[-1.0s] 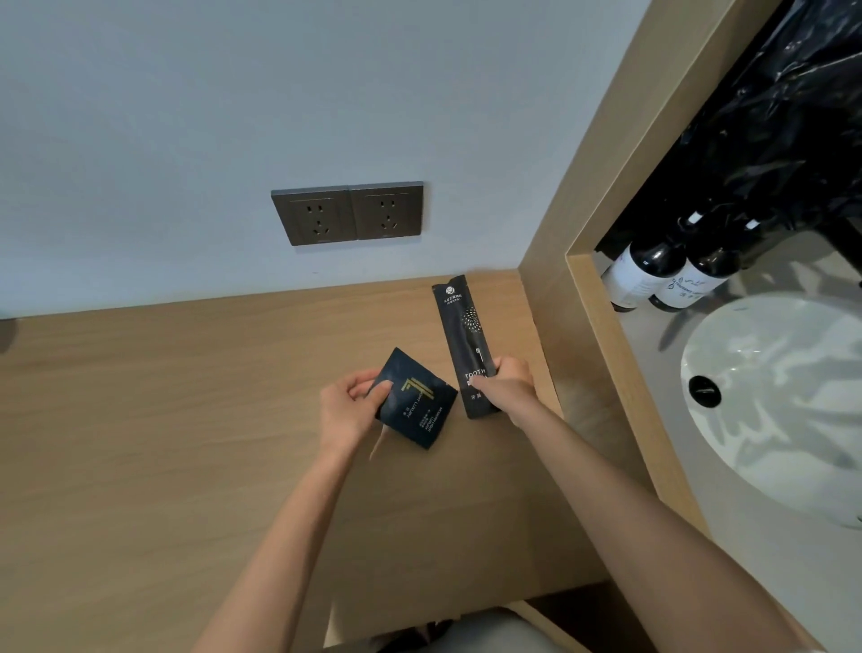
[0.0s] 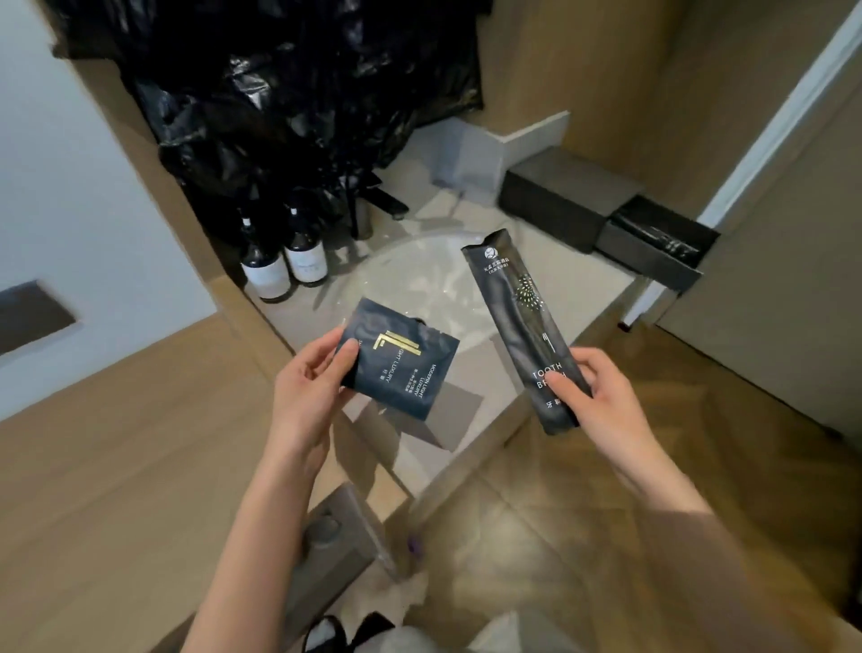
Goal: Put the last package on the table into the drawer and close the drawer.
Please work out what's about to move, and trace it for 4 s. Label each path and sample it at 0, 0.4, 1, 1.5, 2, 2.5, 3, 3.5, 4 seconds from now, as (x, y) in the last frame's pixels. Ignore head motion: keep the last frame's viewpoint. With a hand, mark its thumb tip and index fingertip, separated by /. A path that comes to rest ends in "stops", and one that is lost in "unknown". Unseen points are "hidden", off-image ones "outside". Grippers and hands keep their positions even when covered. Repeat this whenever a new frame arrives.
dark blue square sachet: (399, 358) (610, 317) (664, 220) (641, 216) (670, 231) (690, 233) (687, 237) (682, 237) (664, 240)
long black toothbrush package: (525, 330) (739, 316) (723, 238) (673, 217) (663, 218) (654, 225) (664, 220) (655, 227) (662, 224)
left hand: (353, 342)/(352, 324) (580, 293)/(577, 278) (647, 197)/(647, 187) (626, 198)/(616, 191) (654, 219)/(640, 214) (668, 223)/(667, 214) (666, 226)/(662, 218) (661, 221)/(660, 214) (646, 223)/(639, 218)
right hand: (545, 373)/(548, 357) (780, 346)/(782, 330) (759, 242)/(749, 245) (700, 211)/(691, 212) (681, 239)/(664, 211) (670, 250)/(652, 223) (681, 241)/(670, 230) (678, 251)/(668, 243) (682, 241)/(673, 244)

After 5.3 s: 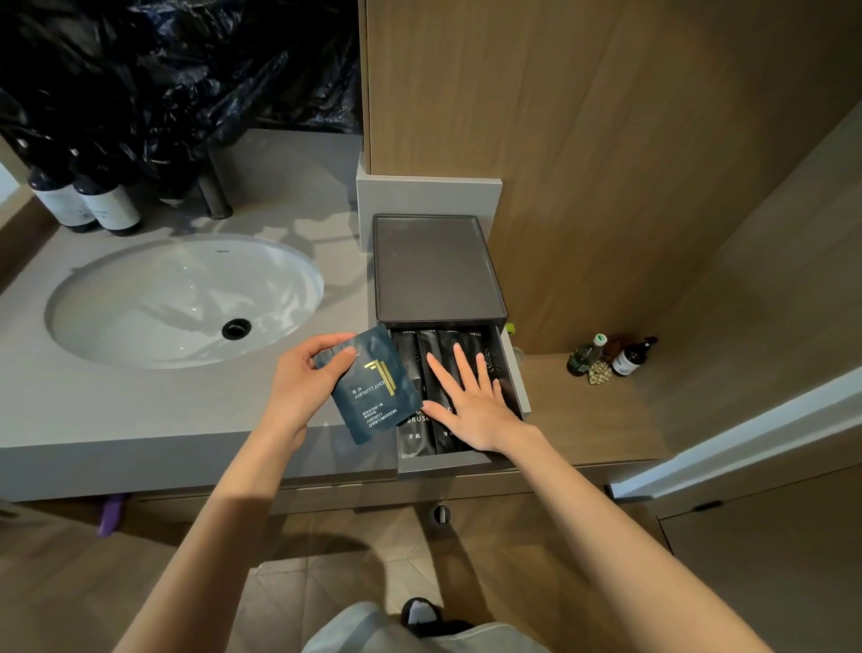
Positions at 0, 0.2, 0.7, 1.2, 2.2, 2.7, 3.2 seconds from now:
dark blue square sachet: (372, 384) (389, 383) (489, 397) (510, 410) (523, 409) stops
dark gray amenity box drawer: (447, 397) (447, 397) (447, 397) (447, 397) (453, 399) (448, 375) (445, 351)
left hand: (353, 347)/(355, 337) (366, 345)/(368, 334) (443, 375)/(434, 356) (475, 390)/(464, 366) (436, 471)/(432, 445) (413, 436)/(415, 414) (406, 361)/(411, 307)
right hand: (424, 402)/(429, 355) (445, 364)/(444, 341) (501, 387)/(503, 376) (526, 412)/(525, 391) (506, 457)/(494, 434) (496, 414)/(487, 394) (486, 361)/(480, 311)

